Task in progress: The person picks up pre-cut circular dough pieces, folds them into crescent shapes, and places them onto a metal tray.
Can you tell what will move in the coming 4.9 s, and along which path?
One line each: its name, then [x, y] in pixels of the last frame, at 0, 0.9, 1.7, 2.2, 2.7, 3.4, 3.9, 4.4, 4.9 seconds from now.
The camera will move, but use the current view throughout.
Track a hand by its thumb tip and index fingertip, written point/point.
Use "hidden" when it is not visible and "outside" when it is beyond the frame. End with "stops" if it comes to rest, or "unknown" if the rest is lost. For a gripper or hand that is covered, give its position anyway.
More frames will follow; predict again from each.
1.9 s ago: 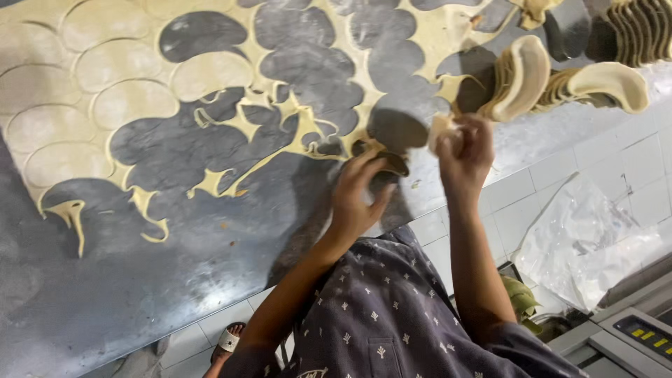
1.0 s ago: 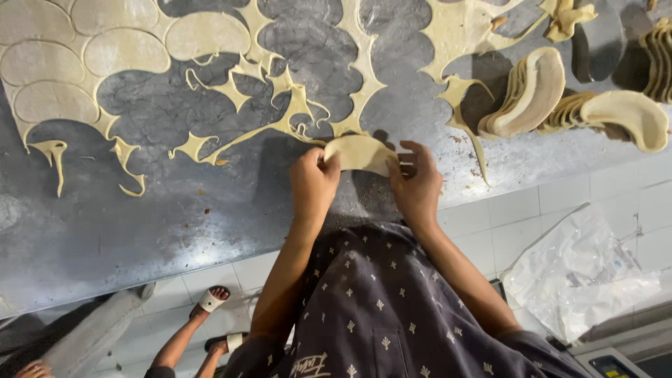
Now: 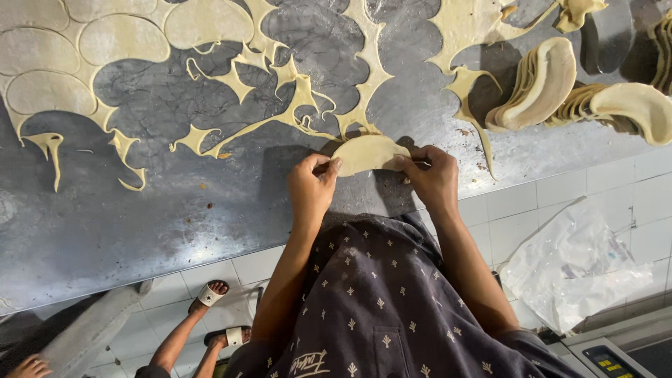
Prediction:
oval dough piece: [369, 153] [369, 155] [369, 146] [344, 159] [337, 156] [361, 143] [426, 117] [446, 102] [561, 87]
left hand: [339, 160]/[331, 163] [345, 162]/[336, 157] [346, 153]/[347, 148] [332, 173]/[339, 158] [312, 163]/[315, 153] [340, 138]/[353, 147] [394, 113]/[412, 121] [423, 105]/[436, 116] [546, 83]/[540, 89]
right hand: [400, 159]/[410, 154] [390, 159]/[401, 156] [393, 151]/[394, 144] [343, 158]/[352, 142] [354, 154]/[357, 155] [347, 202]/[343, 148] [433, 138]/[431, 80] [556, 150]/[533, 113] [619, 46]/[584, 46]

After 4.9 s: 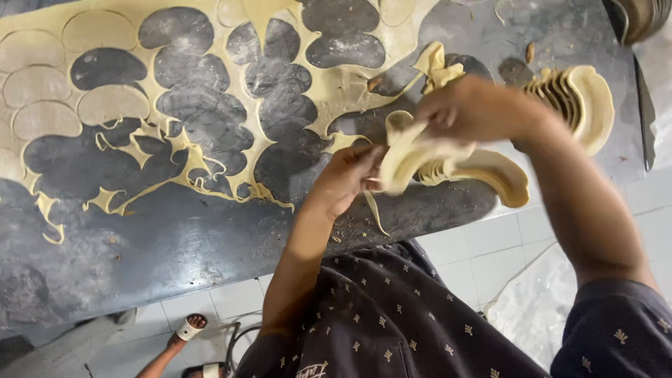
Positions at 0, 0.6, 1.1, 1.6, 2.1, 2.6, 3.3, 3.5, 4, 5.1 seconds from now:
oval dough piece: [404, 154] [498, 43] stops
oval dough piece: hidden hidden hidden [386, 52] [233, 131] [224, 198] [199, 209] [209, 213] [220, 205] [180, 221]
bunch of dough scraps: hidden hidden hidden hidden hidden [272, 194] [257, 203] [255, 200] [291, 135] [291, 135]
left hand: [379, 153]/[387, 155] [269, 207]/[279, 201] [258, 233]/[267, 224] [243, 239]/[249, 228] [210, 223]/[212, 205] [217, 198]/[231, 190] [180, 220]/[191, 199] [207, 207]/[203, 208] [201, 203]/[212, 194] [185, 241]/[175, 226]
right hand: [441, 120]/[415, 119] outside unknown

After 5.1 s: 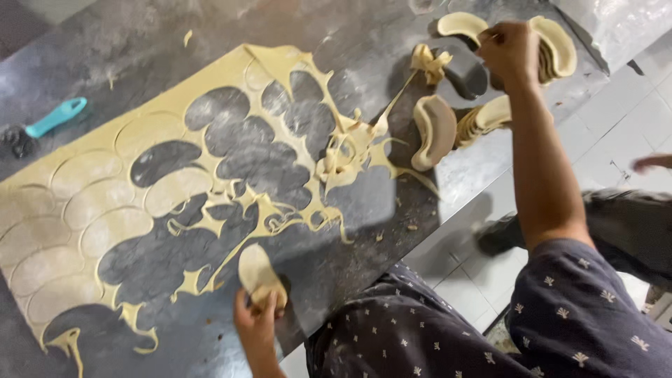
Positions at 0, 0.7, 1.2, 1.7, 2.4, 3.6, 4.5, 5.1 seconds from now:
oval dough piece: [259, 276] [266, 279] [270, 281] [265, 310] [287, 291] [299, 285] [292, 288] [290, 290]
crescent metal mold: hidden hidden [406, 145] [284, 278] hidden hidden hidden hidden

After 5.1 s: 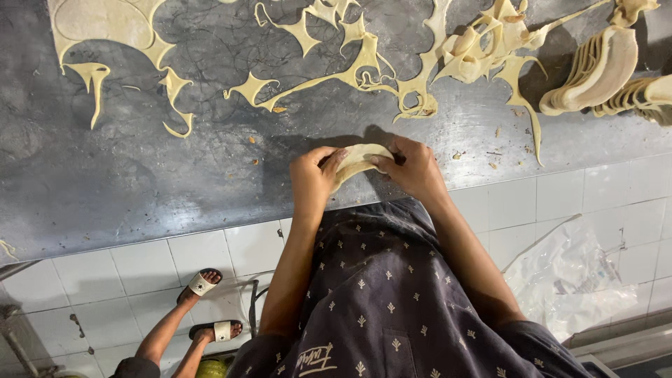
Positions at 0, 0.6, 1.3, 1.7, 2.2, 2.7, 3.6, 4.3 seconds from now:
oval dough piece: [360, 160] [362, 150] [359, 143] [363, 146] [364, 158] [372, 156] [370, 139] [368, 141]
left hand: [347, 149]/[345, 149] [340, 158]/[339, 152] [344, 153]/[334, 146] [341, 156]/[342, 142] [352, 160]/[352, 144] [356, 158]/[351, 148] [346, 149]/[343, 141] [348, 147]/[349, 135]
right hand: [376, 160]/[389, 157] [379, 153]/[386, 150] [375, 148]/[384, 142] [384, 148]/[395, 148] [374, 151]/[382, 141] [387, 151]/[384, 160] [397, 151]/[391, 148] [394, 138]/[388, 138]

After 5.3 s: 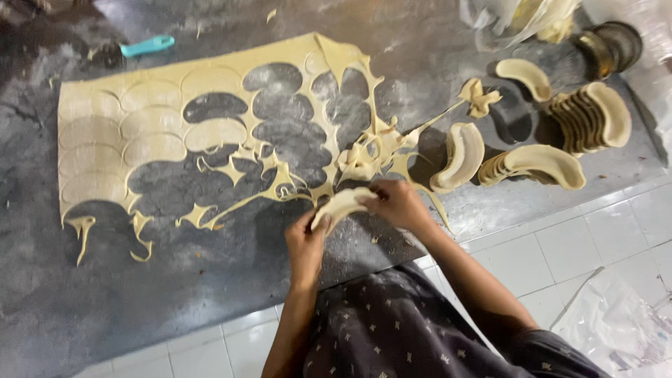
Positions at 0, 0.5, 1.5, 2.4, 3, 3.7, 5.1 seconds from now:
oval dough piece: [341, 205] [343, 205] [316, 244] [300, 243] [307, 235] [376, 255] [530, 94]
left hand: [331, 217]/[328, 209] [338, 226]/[325, 216] [284, 240]/[296, 262] [264, 252]/[277, 260] [268, 246]/[284, 249] [351, 236]/[361, 246] [414, 185]/[406, 179]
right hand: [360, 203]/[371, 203] [364, 196]/[364, 188] [305, 238]/[305, 232] [257, 294]/[255, 257] [236, 314]/[239, 266] [386, 257]/[389, 248] [592, 50]/[608, 17]

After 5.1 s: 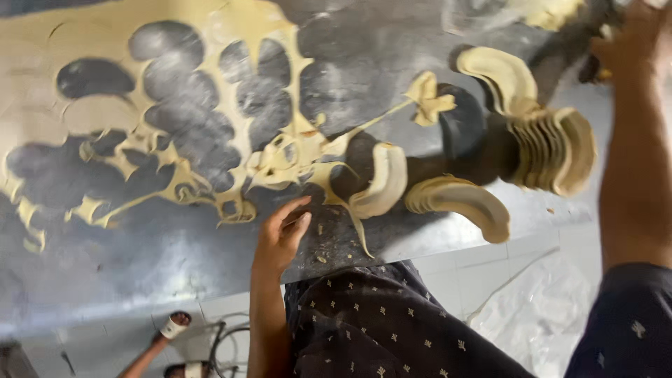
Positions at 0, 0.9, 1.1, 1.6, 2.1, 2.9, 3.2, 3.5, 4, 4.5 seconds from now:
stack of crescent metal molds: [603, 58] [450, 44] [381, 62] [367, 81] [314, 103] stops
crescent metal mold: hidden hidden hidden hidden [131, 234] [95, 236] [62, 250] [71, 245] stops
oval dough piece: [100, 112] [100, 112] [100, 112] [100, 112] [100, 112] [116, 43] [88, 192] [112, 275] [59, 276] [79, 260]
left hand: [307, 213]/[308, 197] [149, 282]/[161, 261] [112, 303]/[129, 280] [87, 304]/[107, 281] [133, 248]/[113, 219] [86, 255]/[77, 248] [61, 271]/[37, 249] [95, 274]/[117, 262] [33, 285]/[50, 261] [45, 267]/[51, 266]
right hand: [598, 38]/outside [418, 27]/outside [379, 57]/[397, 23] [355, 51]/[384, 52] [94, 204]/[93, 194] [110, 48]/[93, 34] [88, 202]/[79, 185] [77, 291]/[84, 280] [41, 291]/[49, 284] [67, 267]/[71, 265]

